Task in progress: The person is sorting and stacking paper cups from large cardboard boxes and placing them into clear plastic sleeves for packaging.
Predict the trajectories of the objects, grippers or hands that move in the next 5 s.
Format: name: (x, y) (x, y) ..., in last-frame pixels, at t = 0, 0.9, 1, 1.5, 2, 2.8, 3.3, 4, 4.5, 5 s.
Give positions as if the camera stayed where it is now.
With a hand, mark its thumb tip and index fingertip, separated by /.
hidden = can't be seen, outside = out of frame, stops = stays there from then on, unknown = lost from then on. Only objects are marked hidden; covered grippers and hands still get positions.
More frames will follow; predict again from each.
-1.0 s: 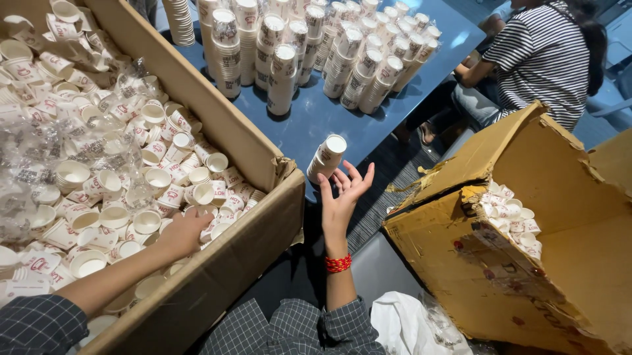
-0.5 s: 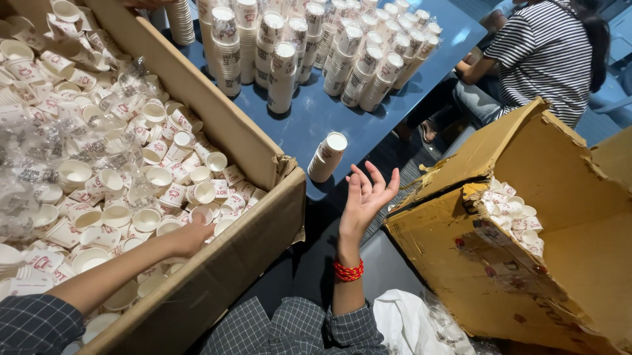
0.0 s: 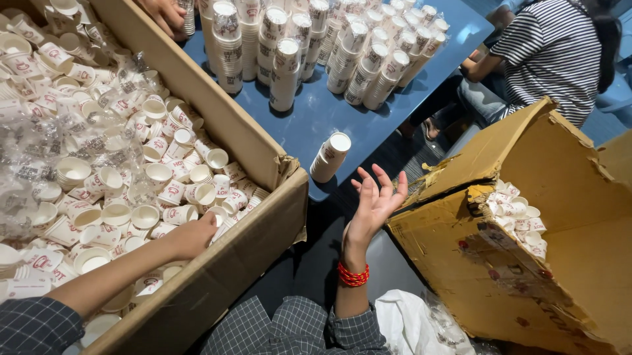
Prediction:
short stack of nested paper cups: (221, 224) (255, 205) (263, 220) (260, 211) (257, 204) (266, 201) (271, 206) (201, 184) hidden hidden
short stack of paper cups with red logo: hidden (300, 195) (304, 208) (328, 209) (311, 222) (350, 133) (340, 131) stops
white paper cup: hidden (287, 224) (296, 234) (295, 218) hidden hidden (247, 228) (248, 179) hidden hidden
left hand: (212, 247)/(212, 238) (253, 185)/(274, 194) (254, 202)/(280, 213) (252, 191)/(289, 201) (246, 192)/(270, 197) (262, 191)/(271, 187) (272, 198)/(280, 193) (216, 173)/(189, 147) (231, 336)/(246, 319) (232, 333)/(254, 298)
right hand: (370, 181)/(402, 171) (307, 242)/(360, 184) (298, 262)/(316, 197) (275, 230)/(324, 210) (292, 242)/(331, 192) (330, 143)/(370, 113) (320, 174)/(360, 138) (244, 197)/(265, 156) (356, 238)/(360, 226) (421, 353)/(425, 345)

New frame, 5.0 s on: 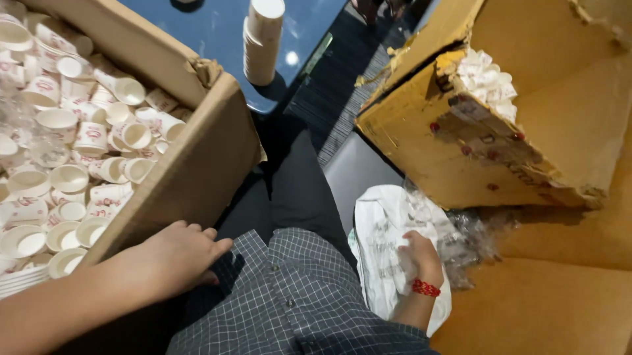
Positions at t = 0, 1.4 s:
left hand: (211, 285)/(226, 248) (241, 182)/(228, 161)
right hand: (403, 250)/(406, 243) (320, 185)/(319, 185)

